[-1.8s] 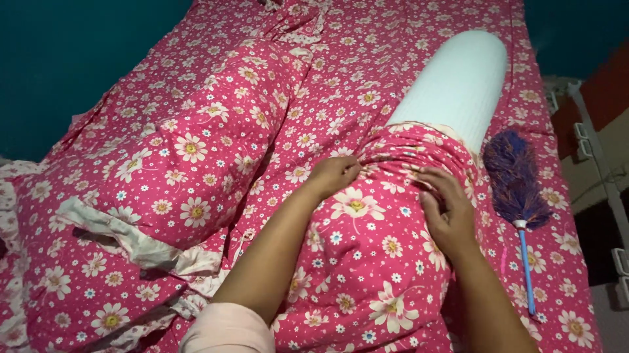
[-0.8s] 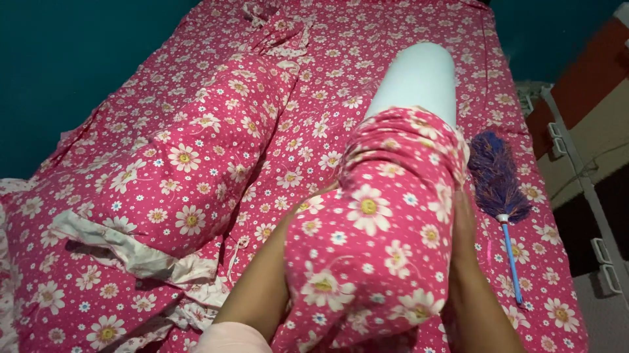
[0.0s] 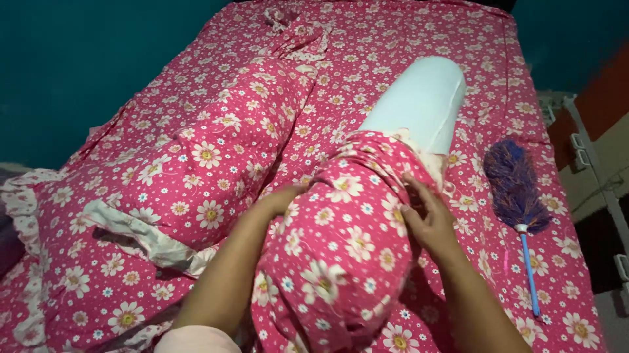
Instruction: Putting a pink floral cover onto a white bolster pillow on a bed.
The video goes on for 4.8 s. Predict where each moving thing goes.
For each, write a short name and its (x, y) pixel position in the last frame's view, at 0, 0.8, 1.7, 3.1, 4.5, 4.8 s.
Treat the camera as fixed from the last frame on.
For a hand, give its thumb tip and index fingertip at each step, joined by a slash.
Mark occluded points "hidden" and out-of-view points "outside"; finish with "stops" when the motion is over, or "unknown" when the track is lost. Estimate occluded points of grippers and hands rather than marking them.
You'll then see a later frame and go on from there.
white bolster pillow: (416, 106) (411, 110) (421, 103) (420, 102) (427, 100) (434, 101)
pink floral bolster cover: (344, 235) (335, 232) (333, 215) (353, 216) (364, 217) (370, 225)
left hand: (318, 194)/(319, 190) (361, 198)/(352, 152) (323, 199)/(317, 164) (368, 203)/(337, 153) (314, 193)/(310, 189) (339, 184)/(338, 178)
right hand: (402, 207)/(408, 177) (389, 153)/(394, 147) (374, 227)/(382, 214) (405, 183)/(413, 174) (411, 199)/(414, 183) (402, 216)/(408, 214)

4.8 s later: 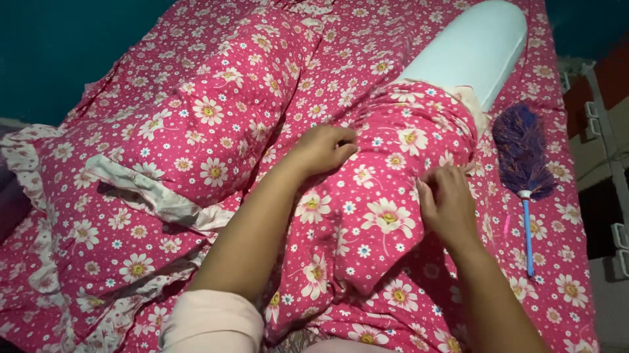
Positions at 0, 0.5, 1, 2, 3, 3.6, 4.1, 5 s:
white bolster pillow: (470, 56) (477, 54) (489, 47) (463, 46) (476, 46) (473, 50) (472, 47) (474, 41)
pink floral bolster cover: (385, 191) (394, 193) (415, 192) (419, 192) (424, 195) (413, 202) (417, 204) (411, 194)
left hand: (355, 148)/(354, 140) (396, 134)/(392, 127) (365, 156)/(368, 151) (373, 199)/(374, 180) (399, 146)/(404, 138) (398, 153)/(398, 143) (391, 141)/(388, 133) (435, 202)/(434, 138)
right hand: (419, 183)/(426, 182) (459, 164)/(467, 163) (485, 171)/(489, 170) (453, 155)/(451, 144) (446, 180)/(452, 166) (455, 137)/(465, 135) (453, 174)/(459, 151) (439, 135)/(450, 128)

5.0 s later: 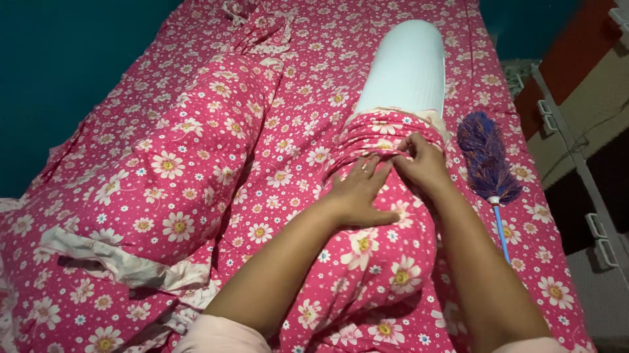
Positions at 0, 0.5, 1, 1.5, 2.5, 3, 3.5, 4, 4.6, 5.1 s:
white bolster pillow: (405, 73) (392, 68) (390, 64) (392, 66) (407, 69) (403, 72) (408, 75) (401, 77) (415, 83) (428, 81)
pink floral bolster cover: (378, 216) (358, 202) (351, 197) (354, 202) (384, 214) (390, 218) (398, 220) (402, 218) (419, 225) (425, 229)
left hand: (398, 222)/(388, 161) (343, 201)/(338, 152) (336, 180)/(337, 149) (333, 179)/(333, 149) (339, 175)/(330, 171) (392, 197)/(386, 145) (383, 188)/(387, 161) (339, 163)/(344, 145) (366, 189)/(367, 179) (381, 171)/(380, 163)
right hand: (394, 157)/(403, 148) (415, 202)/(417, 187) (408, 182)/(410, 174) (413, 161)/(417, 159) (435, 179)/(442, 166) (433, 201)/(428, 198) (461, 202)/(461, 176) (381, 193)/(380, 186) (433, 213)/(422, 194) (440, 224)/(433, 207)

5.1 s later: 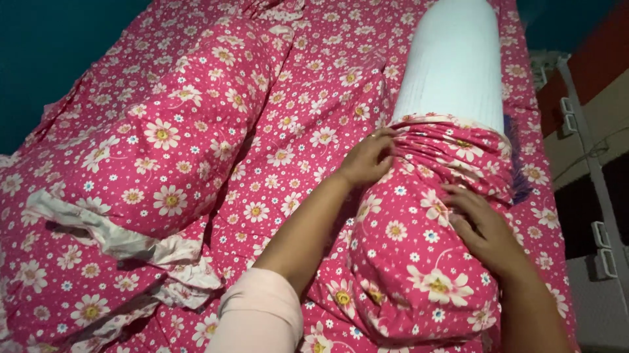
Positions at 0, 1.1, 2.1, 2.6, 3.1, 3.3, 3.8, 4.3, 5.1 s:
white bolster pillow: (452, 67) (439, 75) (429, 62) (426, 62) (422, 57) (423, 55) (424, 59) (426, 57) (414, 50)
pink floral bolster cover: (432, 221) (419, 233) (403, 218) (399, 220) (400, 214) (404, 209) (400, 216) (393, 214) (373, 199)
left hand: (392, 159)/(392, 151) (401, 153)/(396, 140) (413, 161)/(424, 138) (384, 146)/(392, 136) (381, 159)/(366, 150) (371, 177)/(363, 172) (375, 143)/(377, 134) (417, 174)/(405, 144) (372, 189)/(374, 136)
right hand: (450, 217)/(443, 199) (451, 143)/(457, 136) (464, 221)/(467, 205) (467, 168)/(472, 164) (473, 170)/(468, 155) (455, 173)/(449, 146) (426, 189)/(421, 172) (416, 178)/(419, 157) (443, 167)/(420, 170)

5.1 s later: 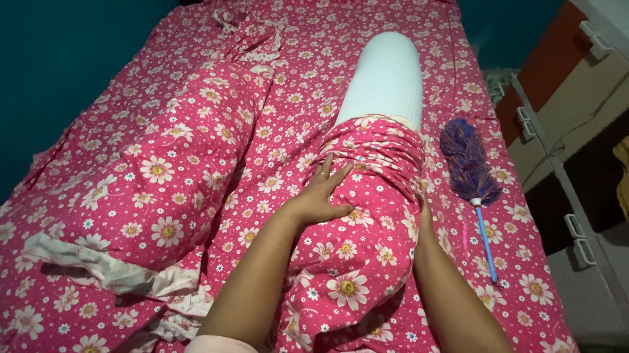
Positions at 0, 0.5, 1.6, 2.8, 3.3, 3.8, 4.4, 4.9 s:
white bolster pillow: (384, 79) (390, 79) (374, 85) (374, 87) (372, 80) (382, 82) stops
pink floral bolster cover: (359, 221) (367, 214) (339, 213) (340, 222) (326, 207) (336, 211) (341, 215) (341, 215)
left hand: (355, 212)/(353, 161) (346, 194)/(337, 154) (302, 179)/(306, 158) (357, 179)/(352, 160) (312, 179)/(314, 161) (323, 186)/(325, 158) (341, 190)/(338, 155) (344, 188)/(339, 152)
right hand: (424, 185)/(403, 189) (426, 177)/(411, 175) (372, 160)/(376, 148) (359, 167)/(355, 149) (381, 202)/(382, 189) (368, 236)/(374, 222) (397, 225)/(402, 212) (393, 217)/(394, 207)

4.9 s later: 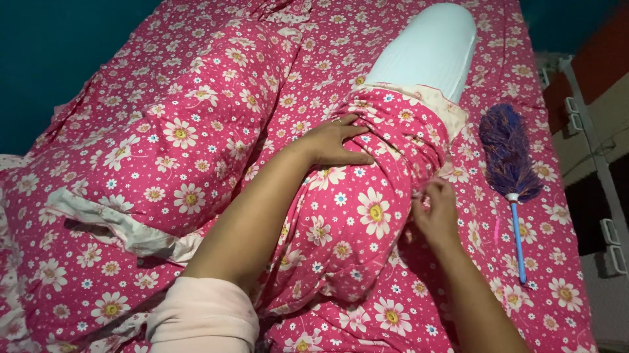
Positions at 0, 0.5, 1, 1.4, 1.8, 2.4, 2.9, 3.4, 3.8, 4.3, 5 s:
white bolster pillow: (428, 52) (422, 49) (420, 44) (423, 43) (423, 46) (429, 40) (439, 41) (452, 28) (444, 34) (441, 39) (438, 44)
pink floral bolster cover: (364, 193) (381, 198) (381, 192) (384, 192) (401, 200) (409, 197) (414, 193) (415, 188) (412, 188) (424, 193) (423, 189)
left hand: (370, 165)/(367, 127) (377, 161)/(367, 132) (386, 162)/(377, 129) (391, 154)/(379, 132) (387, 149)/(380, 141) (337, 184)/(332, 192) (351, 158)/(348, 156) (358, 155)/(358, 161) (380, 195)/(376, 201) (415, 192)/(411, 193) (362, 212)/(358, 198)
right hand: (417, 199)/(419, 189) (441, 155)/(446, 153) (430, 197)/(432, 167) (441, 174)/(447, 173) (447, 155)/(452, 152) (390, 163)/(378, 146) (414, 180)/(408, 172) (437, 185)/(427, 174) (457, 191)/(441, 194) (463, 157)/(463, 156) (425, 176)/(418, 167)

